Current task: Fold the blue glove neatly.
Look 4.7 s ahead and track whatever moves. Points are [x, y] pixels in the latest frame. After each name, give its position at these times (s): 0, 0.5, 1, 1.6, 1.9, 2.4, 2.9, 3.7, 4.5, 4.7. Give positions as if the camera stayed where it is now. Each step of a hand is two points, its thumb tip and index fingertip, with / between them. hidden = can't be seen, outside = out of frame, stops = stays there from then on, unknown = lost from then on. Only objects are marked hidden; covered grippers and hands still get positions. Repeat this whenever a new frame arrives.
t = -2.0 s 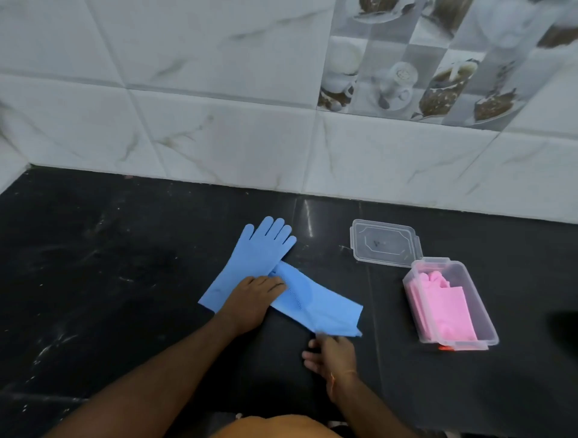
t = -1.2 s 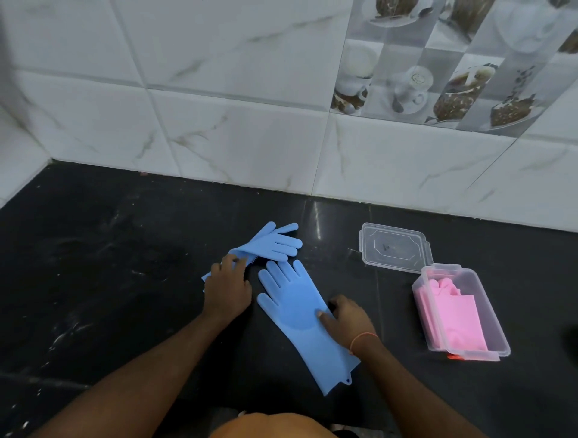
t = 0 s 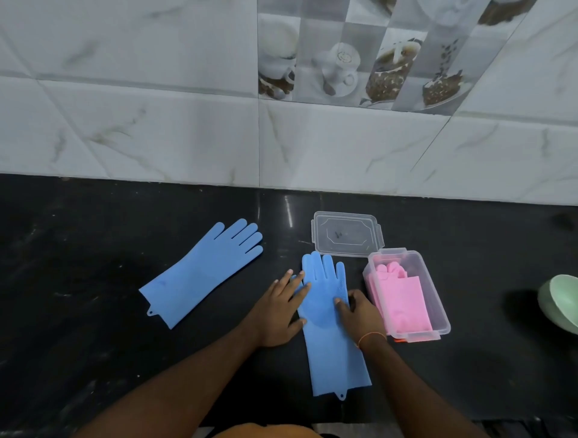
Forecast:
blue rubber glove: [331, 327] [325, 328] [323, 322] [323, 322] [323, 322] [323, 322] [323, 322] [331, 333] [275, 312] [257, 317]
blue rubber glove: [201, 271] [204, 263] [224, 297] [240, 333] [237, 330] [230, 328] [234, 328] [254, 332] stops
left hand: [305, 317]/[307, 281] [225, 282]/[221, 267] [244, 294]/[242, 297] [235, 302]/[241, 292] [238, 320]/[228, 293] [259, 312]/[264, 282] [265, 315]/[267, 284] [349, 289]/[328, 276] [250, 280]/[251, 286] [232, 288]/[230, 298]
right hand: [336, 297]/[342, 301] [332, 302]/[349, 292] [268, 304]/[264, 306] [260, 287]/[285, 268] [265, 299]/[281, 268] [256, 337]/[273, 357] [267, 347]/[278, 358] [339, 374]/[354, 358] [279, 372]/[285, 374] [256, 374]/[262, 371]

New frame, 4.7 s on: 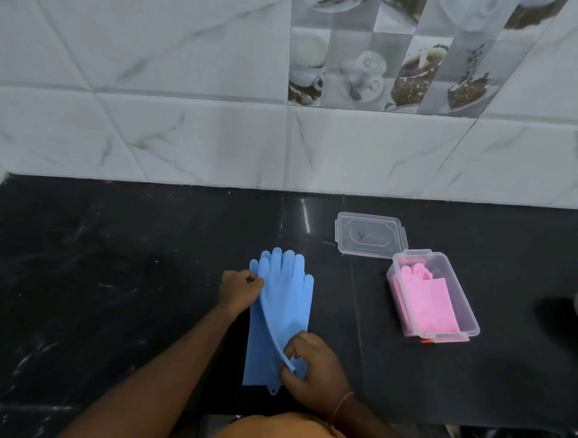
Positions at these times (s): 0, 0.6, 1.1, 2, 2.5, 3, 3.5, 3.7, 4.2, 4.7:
blue rubber glove: [285, 310] [272, 311] [268, 323] [272, 323] [272, 320] [272, 321] [270, 320] [271, 320] [272, 322] [271, 325]
left hand: [260, 284]/[257, 293] [249, 285]/[245, 289] [245, 287]/[247, 288] [242, 284]/[245, 287] [243, 283]/[247, 285] [245, 285]/[245, 285] [249, 347]/[244, 352] [251, 350]/[246, 357] [251, 355]/[248, 362] [241, 358]/[244, 346]
right hand: [284, 365]/[290, 362] [260, 379]/[268, 362] [299, 290]/[301, 294] [298, 275]/[304, 261] [279, 251]/[278, 249] [275, 248]/[277, 242] [296, 328]/[306, 336] [294, 365]/[307, 374] [299, 364]/[307, 373] [302, 361]/[311, 361]

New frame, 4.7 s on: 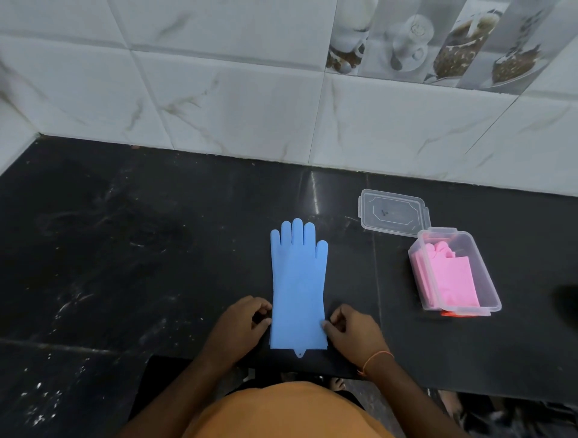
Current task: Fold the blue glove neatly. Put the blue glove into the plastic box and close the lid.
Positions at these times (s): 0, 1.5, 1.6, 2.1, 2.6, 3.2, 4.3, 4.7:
blue rubber glove: [299, 288] [303, 274] [304, 274] [306, 274] [307, 275] [318, 265] [457, 268] [454, 267]
blue rubber glove: hidden [303, 279] [303, 280] [306, 278] [306, 278] [319, 269] [458, 272] [455, 271]
left hand: [268, 318]/[270, 307] [275, 271]/[276, 276] [277, 273]/[277, 277] [280, 268]/[279, 273] [299, 277]/[288, 264] [318, 263]/[315, 249] [451, 254]/[437, 257] [453, 248]/[408, 242]
right hand: [326, 324]/[334, 325] [327, 282]/[328, 289] [327, 286]/[328, 292] [330, 273]/[338, 285] [322, 272]/[335, 276] [336, 252]/[337, 262] [482, 258]/[484, 263] [485, 258]/[491, 255]

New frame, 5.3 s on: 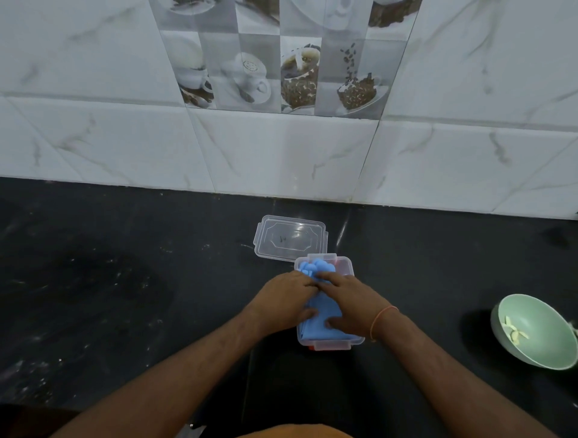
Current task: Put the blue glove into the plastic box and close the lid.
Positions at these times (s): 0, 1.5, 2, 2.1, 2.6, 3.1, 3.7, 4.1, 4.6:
blue rubber glove: [322, 307] [214, 301] [222, 288] stops
blue rubber glove: [322, 310] [216, 300] [224, 288] [226, 286] [228, 288] [228, 288] [228, 288] hidden hidden
clear plastic box: [328, 304] [211, 301] [222, 288] stops
clear plastic lid: [290, 238] [290, 238] [290, 238] [290, 238] [290, 238] [291, 237] [237, 235] [217, 280] [220, 284]
left hand: [317, 309]/[317, 289] [165, 266]/[166, 252] [177, 269]/[191, 267] [177, 269]/[191, 267] [207, 238]/[212, 235] [252, 237]/[257, 239] [193, 224]/[203, 210] [179, 275]/[179, 259] [182, 281]/[177, 269]
right hand: [326, 320]/[313, 279] [252, 292]/[269, 275] [259, 268]/[256, 270] [260, 264]/[257, 267] [300, 256]/[303, 253] [321, 254]/[322, 248] [285, 242]/[277, 238] [256, 279]/[262, 272] [256, 286]/[259, 281]

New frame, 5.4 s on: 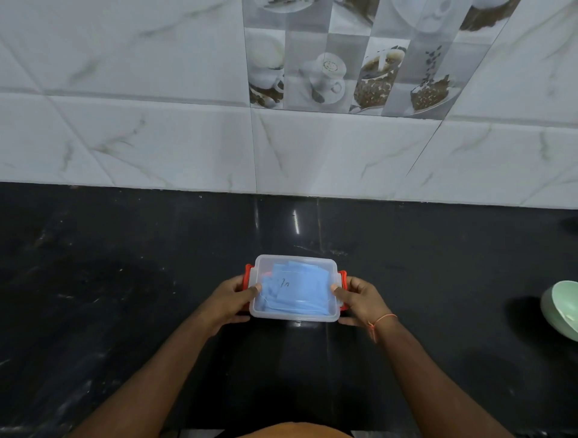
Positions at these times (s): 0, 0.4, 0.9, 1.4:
clear plastic box: [295, 291] [296, 290] [292, 305] [292, 305]
clear plastic lid: [295, 287] [296, 287] [294, 288] [291, 305]
left hand: [260, 285]/[259, 278] [259, 284]/[248, 260] [280, 277]/[277, 246] [281, 298]/[273, 266]
right hand: [334, 287]/[333, 285] [337, 285]/[338, 272] [309, 277]/[314, 250] [301, 296]/[307, 267]

